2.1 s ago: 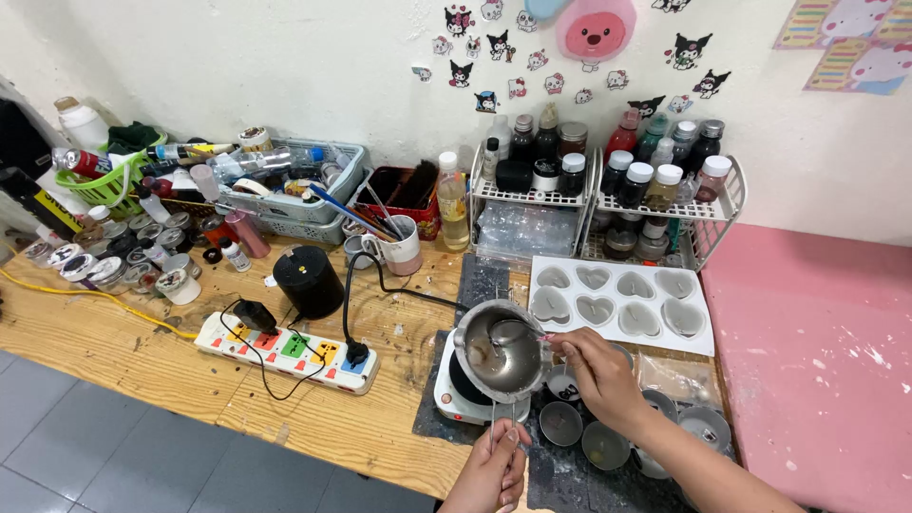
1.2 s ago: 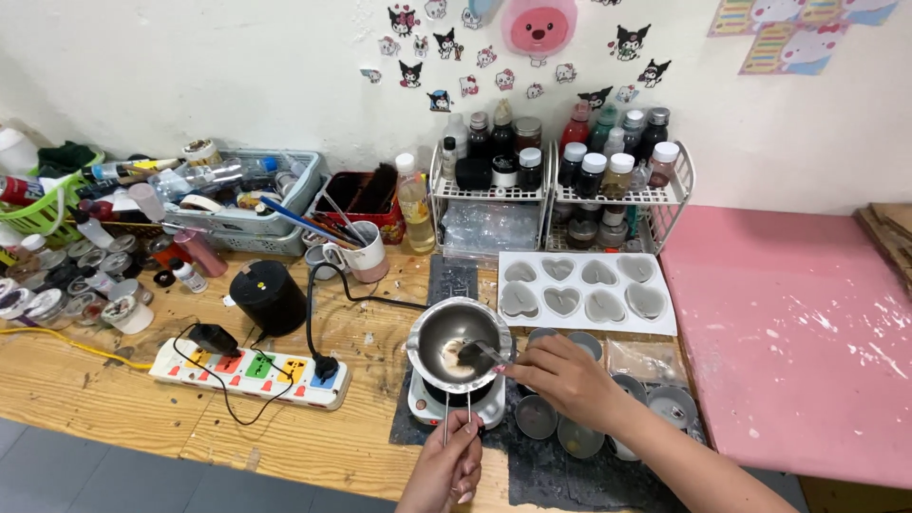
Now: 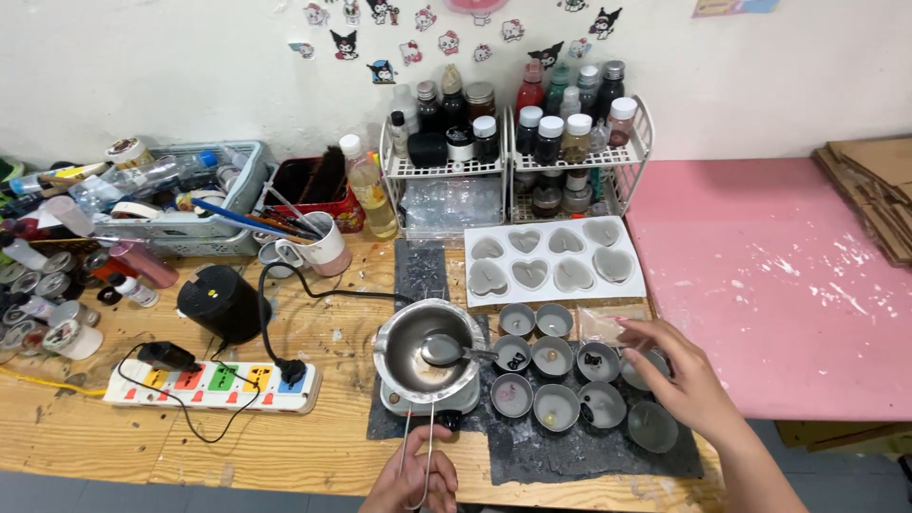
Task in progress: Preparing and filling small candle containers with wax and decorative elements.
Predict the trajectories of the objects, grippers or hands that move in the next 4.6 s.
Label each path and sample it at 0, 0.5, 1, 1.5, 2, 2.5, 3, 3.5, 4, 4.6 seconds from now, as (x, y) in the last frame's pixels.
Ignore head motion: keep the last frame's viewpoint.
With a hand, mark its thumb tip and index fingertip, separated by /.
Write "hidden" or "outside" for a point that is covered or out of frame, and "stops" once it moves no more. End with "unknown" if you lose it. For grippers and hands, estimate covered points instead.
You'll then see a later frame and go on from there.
round gray candle tin: (653, 426) (653, 426) (661, 408) (657, 405) (658, 401) (659, 401) (666, 401) (658, 378) (610, 336) (610, 338)
metal tweezers: hidden hidden hidden hidden hidden hidden hidden hidden (672, 388) (686, 363)
small pale blue decoration: hidden hidden hidden hidden hidden hidden hidden (654, 379) (614, 342) (614, 343)
left hand: (416, 463)/(446, 434) (504, 512)/(517, 451) (463, 497)/(467, 486) (619, 466)/(614, 426) (653, 430)/(656, 373) (649, 426)/(649, 371) (642, 425)/(655, 372) (655, 409)/(652, 349) (620, 356)/(598, 310) (619, 359)/(600, 310)
right hand: (626, 359)/(616, 322) (645, 454)/(660, 364) (650, 433)/(676, 382) (685, 397)/(692, 377) (651, 407)/(657, 389) (649, 409)/(654, 385) (647, 405)/(667, 373) (672, 385)/(693, 358) (664, 401)/(680, 378) (680, 371)/(683, 354)

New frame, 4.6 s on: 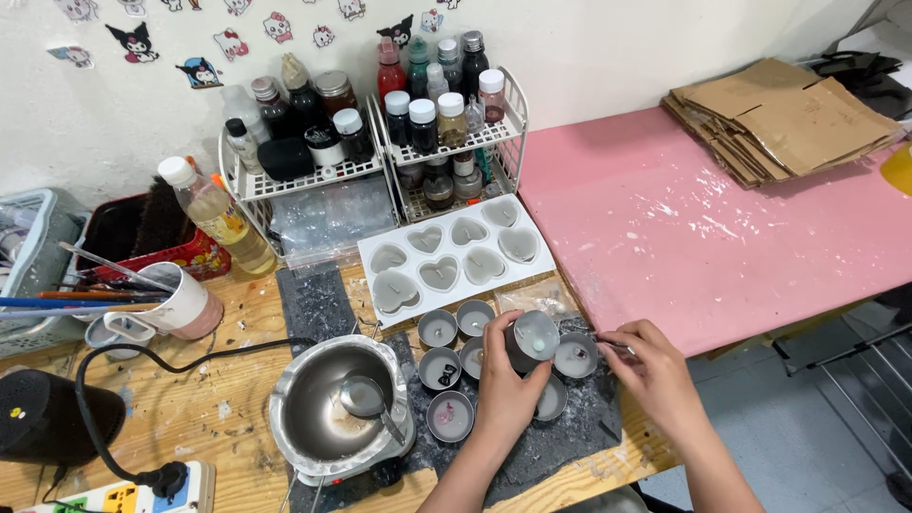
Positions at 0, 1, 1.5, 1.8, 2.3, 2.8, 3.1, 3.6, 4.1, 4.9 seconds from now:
round gray candle tin: (533, 339) (523, 335) (528, 334) (529, 336) (534, 337) (526, 336) (524, 337) (530, 338) (552, 354) (605, 386)
round gray candle tin: (574, 356) (574, 356) (574, 356) (574, 356) (574, 356) (574, 356) (574, 356) (574, 356) (574, 356) (595, 381)
metal tweezers: (610, 343) (674, 315) (590, 351) (577, 358) (592, 355) (620, 350) (627, 344) (661, 355) (593, 358) (669, 344)
small pale blue decoration: (539, 345) (529, 340) (531, 341) (533, 343) (541, 344) (554, 330) hidden hidden hidden hidden
left hand: (547, 361)/(516, 313) (536, 353)/(508, 309) (539, 357)/(514, 309) (538, 359)/(519, 311) (541, 363)/(526, 314) (536, 361)/(518, 312) (531, 362)/(513, 311) (539, 361)/(517, 309) (555, 381)/(545, 325) (610, 428)/(590, 349)
right hand: (607, 353)/(605, 334) (652, 325)/(646, 331) (586, 345)/(592, 343) (569, 354)/(573, 348) (597, 342)/(594, 348) (618, 342)/(609, 348) (623, 336)/(621, 340) (651, 349)/(647, 341) (589, 355)/(594, 350) (632, 372)/(662, 376)

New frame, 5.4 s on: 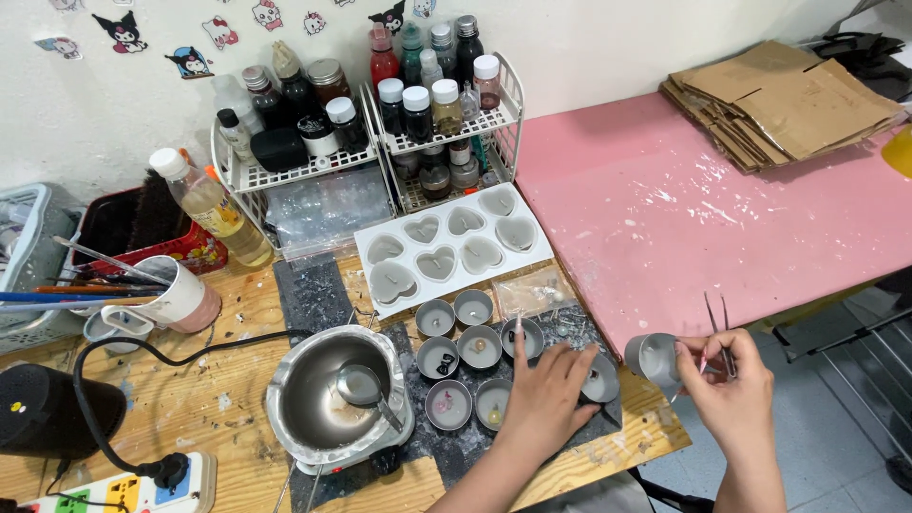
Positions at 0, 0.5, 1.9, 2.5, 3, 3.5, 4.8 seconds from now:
round gray candle tin: (654, 359) (589, 384) hidden hidden (587, 387) stops
round gray candle tin: (598, 378) (539, 330) (509, 325) (506, 327) (514, 329) (509, 327) (545, 391)
metal tweezers: (721, 335) (624, 346) (538, 358) (561, 357) (583, 357) (613, 348) (633, 361)
small dark pink decoration: (594, 373) (537, 315) hidden hidden hidden hidden hidden
left hand: (593, 413)/(591, 346) (551, 360)/(524, 303) (531, 350)/(490, 298) (535, 343)/(486, 303) (529, 346)/(500, 306) (526, 346)/(497, 303) (557, 423)/(534, 352)
right hand: (682, 349)/(707, 353) (610, 369)/(626, 372) (527, 362)/(534, 343) (548, 350)/(559, 345) (570, 359)/(584, 345) (590, 354)/(608, 340) (583, 419)/(623, 393)

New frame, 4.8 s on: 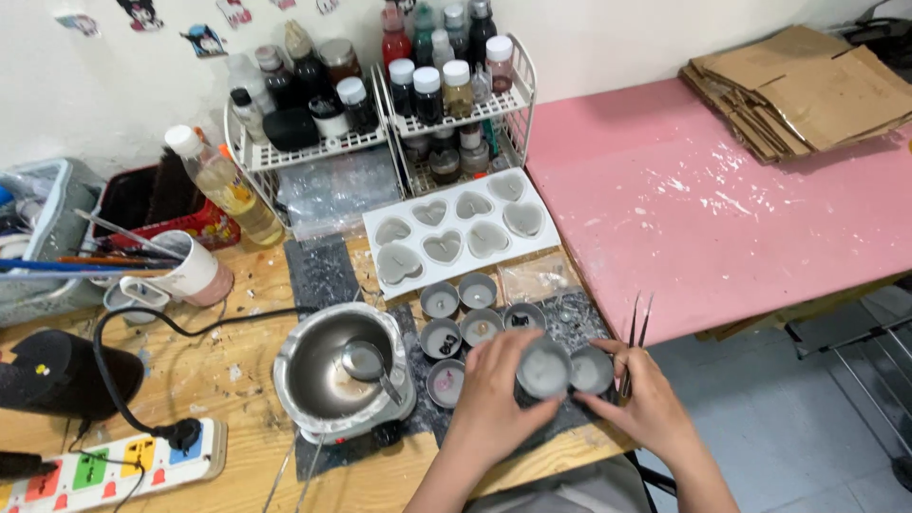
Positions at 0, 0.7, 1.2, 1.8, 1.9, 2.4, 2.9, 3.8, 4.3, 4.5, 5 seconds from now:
round gray candle tin: (590, 369) (579, 346) stops
round gray candle tin: (543, 370) (584, 408) stops
metal tweezers: (634, 346) (664, 346) (642, 385) (610, 360) (611, 360) (622, 356) (585, 376) (630, 307) (603, 364) (563, 369) (560, 367)
black oval decoration: (523, 373) (523, 373) hidden hidden hidden (546, 357) (539, 361) (570, 308) stops
left hand: (554, 403)/(534, 332) (603, 450)/(570, 381) (545, 399)/(526, 365) (547, 393)/(509, 365) (546, 395)/(510, 365) (541, 395)/(521, 381) (546, 396)/(526, 360) (544, 393)/(515, 358) stops
right hand: (581, 402)/(622, 377) (611, 386)/(648, 371) (621, 365)/(613, 350) (592, 365)/(588, 351) (595, 365)/(591, 351) (608, 360)/(604, 342) (570, 382)/(573, 364) (618, 302)/(621, 304) (582, 358)/(583, 350) (552, 374)/(555, 362) (547, 369)/(549, 358)

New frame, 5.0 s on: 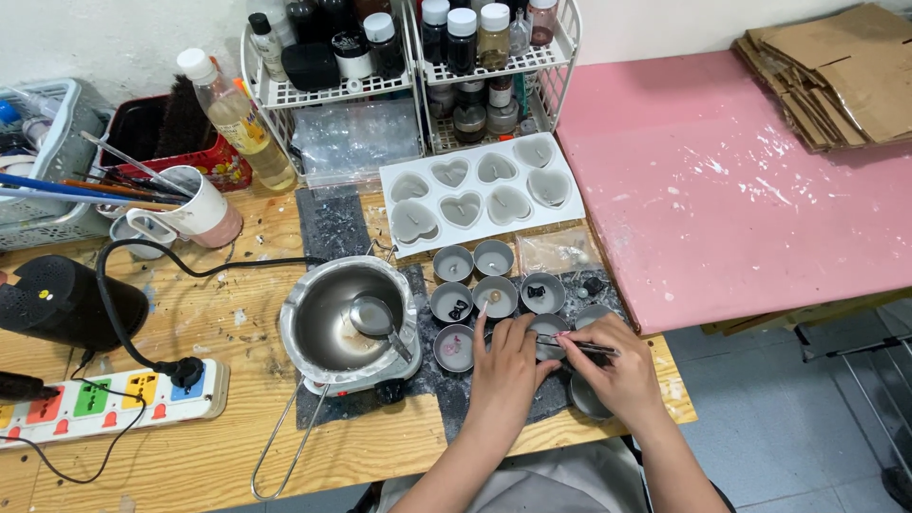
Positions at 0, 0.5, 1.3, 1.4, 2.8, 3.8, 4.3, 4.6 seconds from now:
metal tweezers: (579, 345) (577, 344) (663, 316) (658, 308) (598, 285) (590, 287) (595, 286) (613, 285)
left hand: (555, 370)/(530, 334) (555, 369)/(530, 333) (564, 355)/(528, 303) (552, 337)/(527, 294) (543, 312)/(523, 284) (544, 311)/(528, 281) (546, 312)/(529, 283) (549, 308)/(537, 277)
right hand: (564, 345)/(567, 334) (563, 344)/(568, 333) (647, 308)/(652, 305) (646, 303)/(652, 298) (584, 285)/(578, 281) (590, 281)/(582, 283) (592, 281)/(587, 281) (608, 277)/(600, 280)

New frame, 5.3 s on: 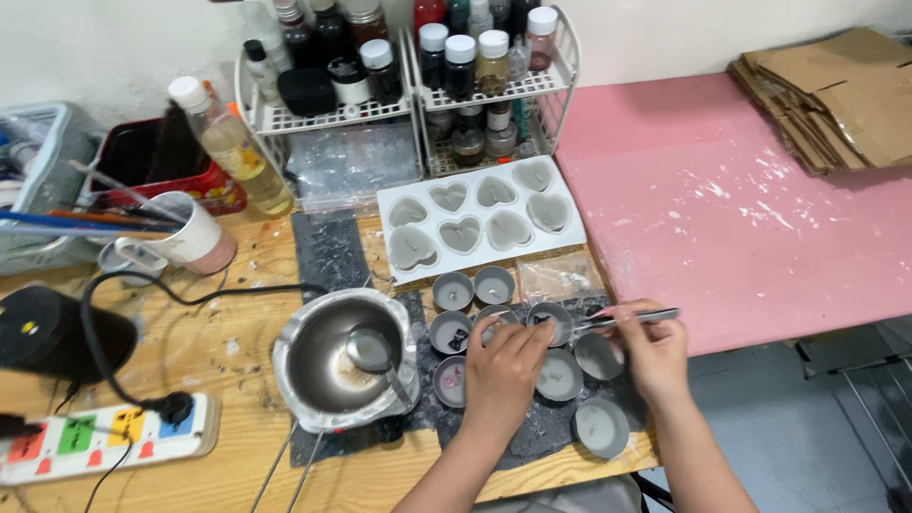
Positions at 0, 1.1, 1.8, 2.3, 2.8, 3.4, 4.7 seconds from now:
round gray candle tin: (550, 323) (559, 328) (558, 324) (559, 325) (554, 327) (565, 312) (551, 322)
metal tweezers: (627, 319) (607, 329) (594, 324) (605, 317) (646, 305) (655, 301) (671, 298)
left hand: (546, 345)/(552, 325) (536, 329)/(545, 308) (533, 316)/(536, 314) (540, 314)/(542, 308) (542, 313)/(545, 312) (585, 314)/(578, 300) (508, 293)/(513, 278)
right hand: (619, 313)/(609, 317) (600, 323)/(602, 318) (590, 324)/(587, 316) (596, 315)/(591, 309) (637, 297)/(628, 299) (652, 303)/(643, 296) (626, 305)/(654, 315)

